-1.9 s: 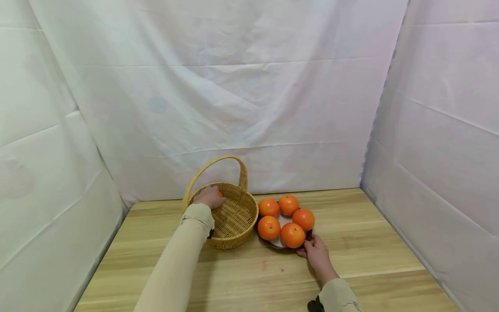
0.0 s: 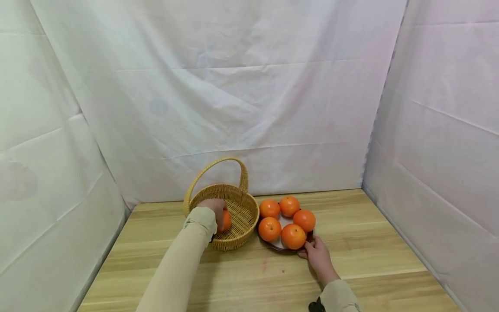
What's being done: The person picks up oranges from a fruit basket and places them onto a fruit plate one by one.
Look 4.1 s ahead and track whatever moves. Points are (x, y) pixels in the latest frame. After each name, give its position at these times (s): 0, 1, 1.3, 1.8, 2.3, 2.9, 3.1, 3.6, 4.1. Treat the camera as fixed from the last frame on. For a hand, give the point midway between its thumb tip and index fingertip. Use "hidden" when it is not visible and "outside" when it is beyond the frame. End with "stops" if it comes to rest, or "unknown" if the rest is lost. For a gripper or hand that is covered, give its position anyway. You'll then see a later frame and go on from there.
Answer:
orange: (224, 220) (230, 220) (243, 213) (253, 205) (268, 205) (277, 207) (279, 207) (283, 210) (286, 212)
left hand: (224, 221) (232, 223) (245, 216) (258, 208) (273, 209) (284, 209) (284, 208) (288, 211) (290, 212)

